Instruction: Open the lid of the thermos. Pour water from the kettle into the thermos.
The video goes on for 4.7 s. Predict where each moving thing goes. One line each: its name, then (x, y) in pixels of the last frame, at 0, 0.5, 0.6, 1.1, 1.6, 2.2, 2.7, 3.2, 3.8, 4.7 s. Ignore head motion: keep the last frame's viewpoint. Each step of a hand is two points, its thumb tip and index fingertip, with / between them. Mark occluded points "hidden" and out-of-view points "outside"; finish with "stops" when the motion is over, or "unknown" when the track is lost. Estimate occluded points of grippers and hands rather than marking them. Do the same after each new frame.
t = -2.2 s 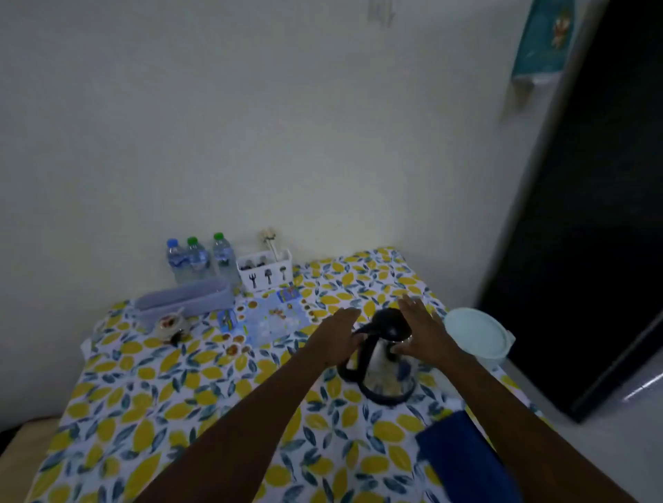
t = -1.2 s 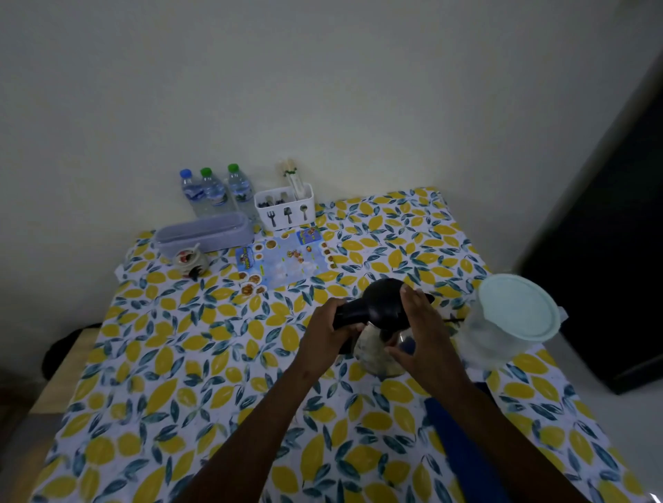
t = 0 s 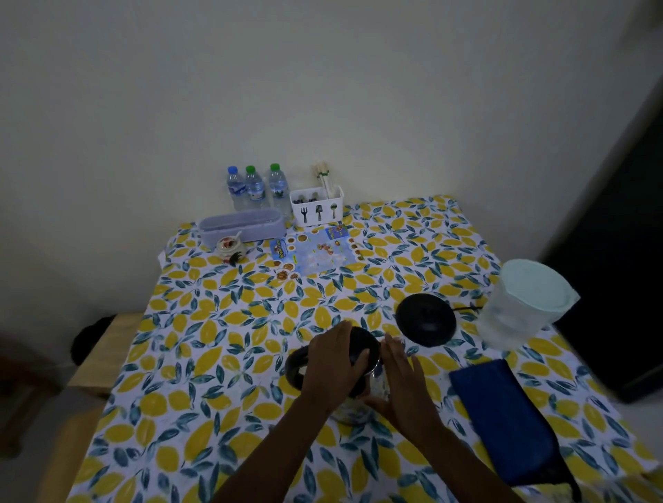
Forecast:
steel thermos kettle with black lid and handle: (354, 375) (353, 377) (352, 377) (351, 376) (343, 368) stops
clear plastic pitcher with mint lid: (524, 304) (524, 304) (524, 304) (524, 304) (524, 304) (524, 304) (521, 302) (517, 310) (463, 309) (429, 321)
left hand: (366, 346)/(348, 320) (321, 335)/(320, 316) (306, 336)/(313, 319) (288, 330)/(280, 311) (429, 344)/(429, 318) (567, 317)/(554, 282) (549, 329)/(545, 285) (547, 334)/(546, 290) (503, 337)/(478, 274) (456, 344)/(401, 297)
right hand: (358, 400)/(386, 346) (360, 400)/(380, 344) (361, 405)/(383, 349) (366, 394)/(386, 344) (454, 386)/(476, 357) (586, 325)/(595, 317) (571, 292)/(566, 304) (566, 304)/(566, 316) (504, 281)/(517, 291) (433, 281)/(445, 282)

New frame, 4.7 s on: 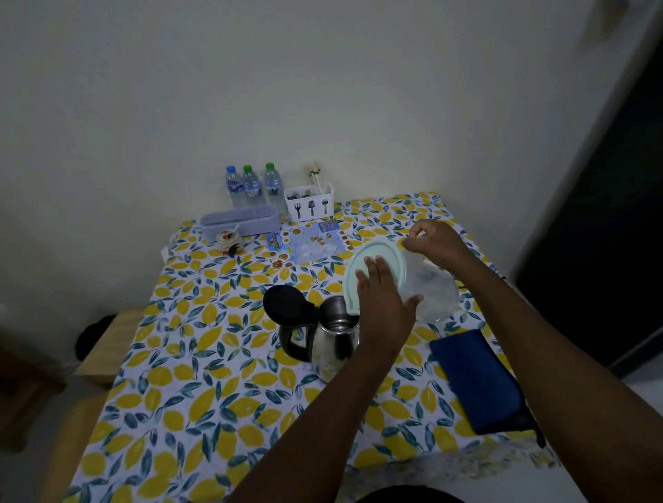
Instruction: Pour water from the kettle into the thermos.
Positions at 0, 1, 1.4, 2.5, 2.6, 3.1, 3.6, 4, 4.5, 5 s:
clear plastic pitcher with mint lid: (402, 282) (398, 276) (398, 274) (395, 276) (395, 277) (430, 287) (476, 268) (482, 267) (492, 273) (492, 273)
left hand: (422, 294)/(376, 259) (414, 286)/(367, 256) (412, 285)/(364, 257) (409, 287)/(364, 256) (411, 290)/(369, 255) (456, 297)/(432, 254) (501, 278)/(490, 239) (506, 283)/(501, 248) (499, 279)/(497, 254) (408, 311)/(404, 288)
right hand: (403, 244)/(412, 244) (391, 240)/(398, 238) (388, 238)/(396, 236) (390, 238)/(397, 238) (395, 240)/(402, 240) (458, 255)/(464, 263) (513, 244)/(519, 250) (521, 255)/(520, 259) (533, 268)/(536, 260) (414, 339)/(435, 299)

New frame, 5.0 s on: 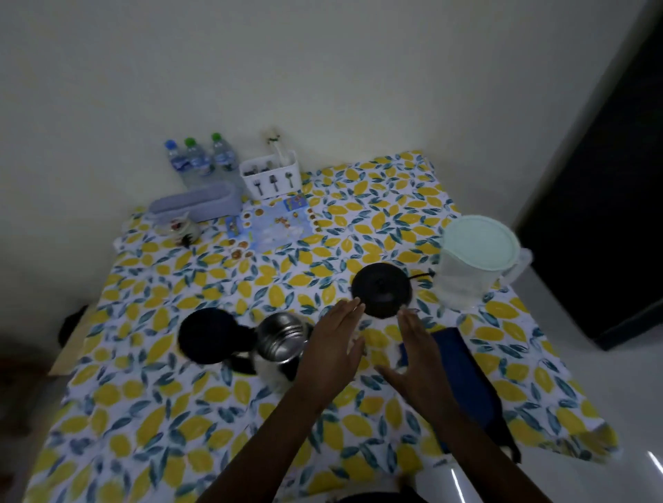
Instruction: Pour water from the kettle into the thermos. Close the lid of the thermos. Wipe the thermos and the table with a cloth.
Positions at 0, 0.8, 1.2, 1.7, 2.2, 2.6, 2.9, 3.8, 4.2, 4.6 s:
steel thermos kettle with black lid and handle: (282, 353) (293, 359) (298, 359) (298, 360) (287, 354) stops
dark blue cloth: (463, 386) (463, 386) (463, 386) (463, 386) (463, 386) (451, 386) (446, 387) (313, 334) (288, 338) (302, 333)
left hand: (357, 335)/(353, 304) (246, 352)/(235, 314) (291, 343)/(281, 310) (292, 338)/(285, 304) (382, 349)/(380, 321) (409, 366)/(407, 343) (406, 367)/(404, 345) (286, 352)/(259, 324) (285, 355)/(259, 322) (285, 358)/(257, 324)
right hand: (366, 365)/(394, 314) (298, 381)/(321, 324) (298, 380)/(318, 326) (305, 380)/(319, 326) (398, 378)/(415, 336) (428, 389)/(436, 358) (429, 400)/(434, 373) (305, 315)/(297, 299) (274, 328)/(273, 312) (273, 305)/(278, 303)

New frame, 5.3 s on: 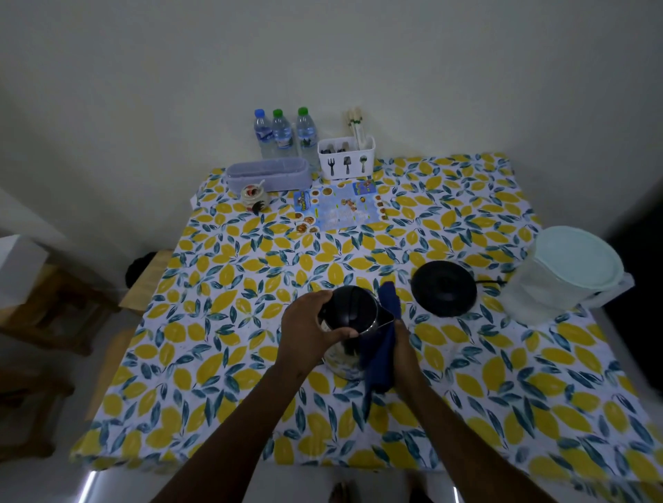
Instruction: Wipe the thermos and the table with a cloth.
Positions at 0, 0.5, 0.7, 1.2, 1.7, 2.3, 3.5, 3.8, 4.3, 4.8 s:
steel thermos kettle with black lid and handle: (350, 330) (353, 326) (352, 328) (355, 328) (350, 330) (360, 312) (357, 280) stops
dark blue cloth: (381, 342) (358, 352) (352, 376) (348, 372) (376, 356) (412, 337) (363, 371) (353, 358) (359, 363) (396, 353)
left hand: (357, 329)/(328, 293) (345, 329)/(329, 290) (345, 329)/(330, 290) (344, 330)/(330, 290) (340, 330)/(327, 294) (345, 301)/(320, 299) (319, 419)/(297, 374) (319, 420)/(297, 374) (319, 421)/(296, 374) (351, 420)/(336, 374)
right hand: (393, 326)/(381, 324) (324, 350)/(382, 345) (329, 362)/(381, 362) (321, 355)/(380, 365) (377, 355)/(385, 330) (404, 348)/(410, 322) (357, 402)/(354, 373) (341, 370)/(346, 346) (351, 374)/(353, 351) (387, 356)/(391, 335)

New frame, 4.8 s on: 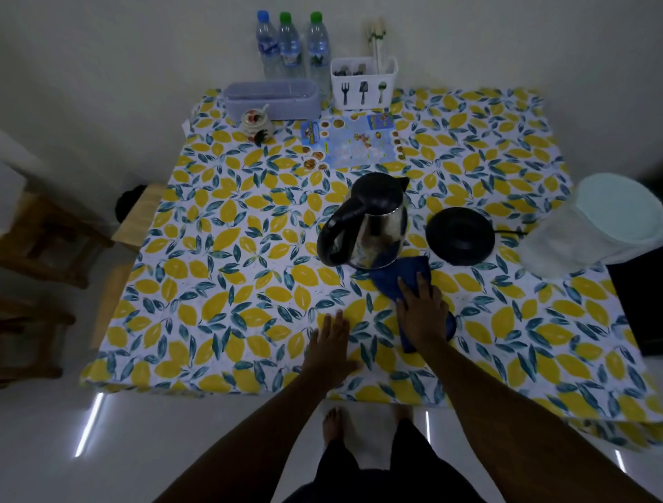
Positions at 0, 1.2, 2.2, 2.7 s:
steel thermos kettle with black lid and handle: (374, 222) (374, 222) (412, 215) (485, 203)
dark blue cloth: (412, 299) (546, 319) stops
left hand: (360, 360)/(346, 316) (409, 291)/(403, 265) (399, 208)/(391, 200) (481, 179)/(470, 173)
right hand: (399, 302)/(404, 281) (451, 297)/(463, 263) (415, 223)/(429, 169) (488, 204)/(516, 154)

